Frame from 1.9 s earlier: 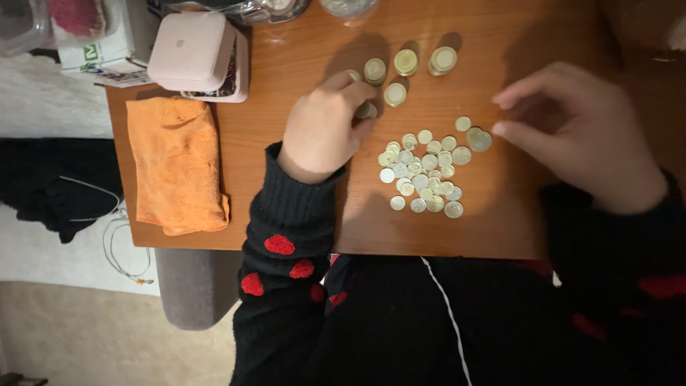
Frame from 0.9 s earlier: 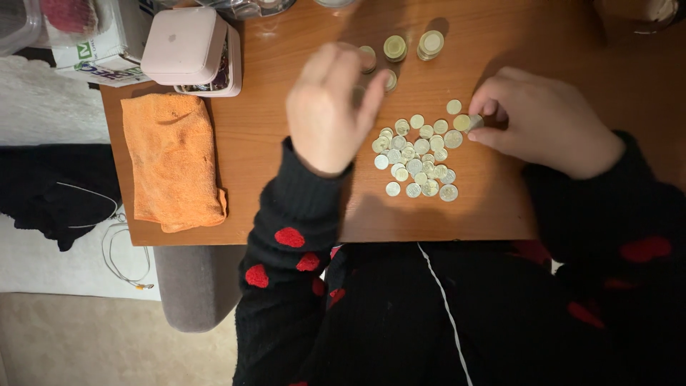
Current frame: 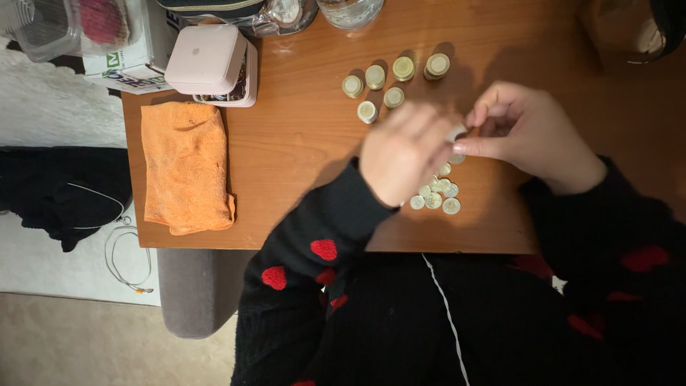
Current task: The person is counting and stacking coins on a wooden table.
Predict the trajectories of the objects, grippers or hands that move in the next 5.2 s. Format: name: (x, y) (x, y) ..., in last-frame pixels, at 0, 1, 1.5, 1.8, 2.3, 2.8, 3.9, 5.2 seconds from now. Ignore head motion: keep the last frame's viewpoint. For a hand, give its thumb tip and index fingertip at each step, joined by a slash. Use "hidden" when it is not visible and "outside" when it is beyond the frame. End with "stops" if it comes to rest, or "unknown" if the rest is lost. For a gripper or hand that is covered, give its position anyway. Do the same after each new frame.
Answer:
large two-tone coin: (457, 133) (395, 117) (363, 108) stops
small bunch of silver coins: hidden hidden hidden (451, 143) (438, 139) (432, 140) (436, 149) (444, 126)
small silver coin: hidden hidden hidden (397, 166) (390, 169) (415, 148) hidden hidden
left hand: (447, 143)/(457, 117) (404, 132)/(410, 128) (394, 170)/(403, 150) (388, 171)/(397, 153) (388, 177)/(397, 162) (405, 154)/(403, 146) (426, 160)/(427, 149) (418, 166)/(416, 146)
right hand: (465, 152)/(478, 130) (469, 134)/(461, 117) (430, 170)/(424, 155) (455, 155)/(458, 143) (455, 146)/(434, 131) (443, 154)/(424, 130) (442, 164)/(438, 143) (451, 138)/(442, 116)

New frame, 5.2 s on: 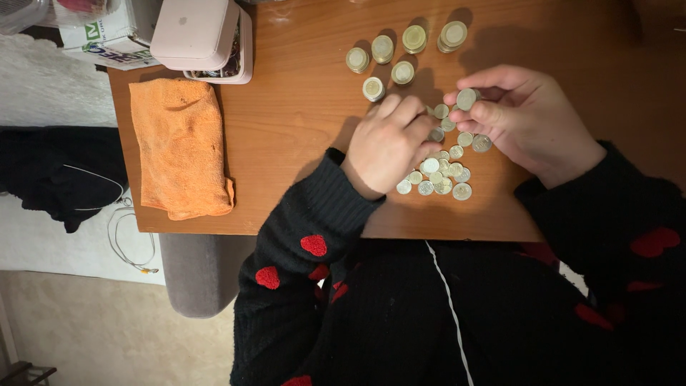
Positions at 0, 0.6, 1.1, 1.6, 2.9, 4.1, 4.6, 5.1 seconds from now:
small bunch of silver coins: (466, 100) (464, 93) (497, 56) (470, 88) (476, 88) (471, 90) stops
small silver coin: hidden hidden (430, 158) (443, 100) hidden hidden hidden hidden
left hand: (434, 145)/(432, 123) (456, 104)/(454, 85) (443, 107)/(452, 79) (432, 105)/(434, 98) (427, 161)/(433, 146) (421, 158)/(433, 144) (428, 154)/(427, 141) (429, 148)/(431, 135)
right hand: (474, 114)/(464, 87) (464, 112)/(457, 85) (486, 88)/(481, 60) (472, 102)/(467, 78) (480, 99)/(476, 74) (472, 103)/(470, 79) stops

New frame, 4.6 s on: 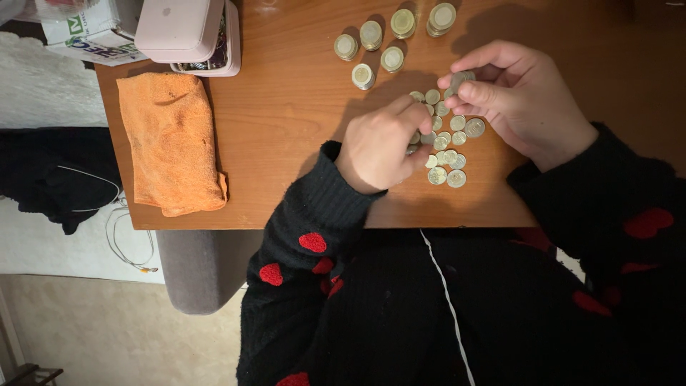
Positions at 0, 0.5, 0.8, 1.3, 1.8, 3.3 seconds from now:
small bunch of silver coins: (462, 83) (461, 84) (461, 84) (445, 112) (469, 80) (457, 93)
small silver coin: (428, 138) (429, 136) (428, 138) (437, 121) hidden hidden
left hand: (421, 148)/(420, 135) (422, 142)/(424, 129) (421, 145)/(424, 132) (430, 124)/(430, 114) (401, 148)/(399, 128) (419, 135)/(419, 131)
right hand: (464, 95)/(461, 71) (466, 95)/(460, 72) (465, 98)/(460, 73) (449, 127)/(436, 106) (475, 92)/(465, 68) (461, 103)/(450, 79)

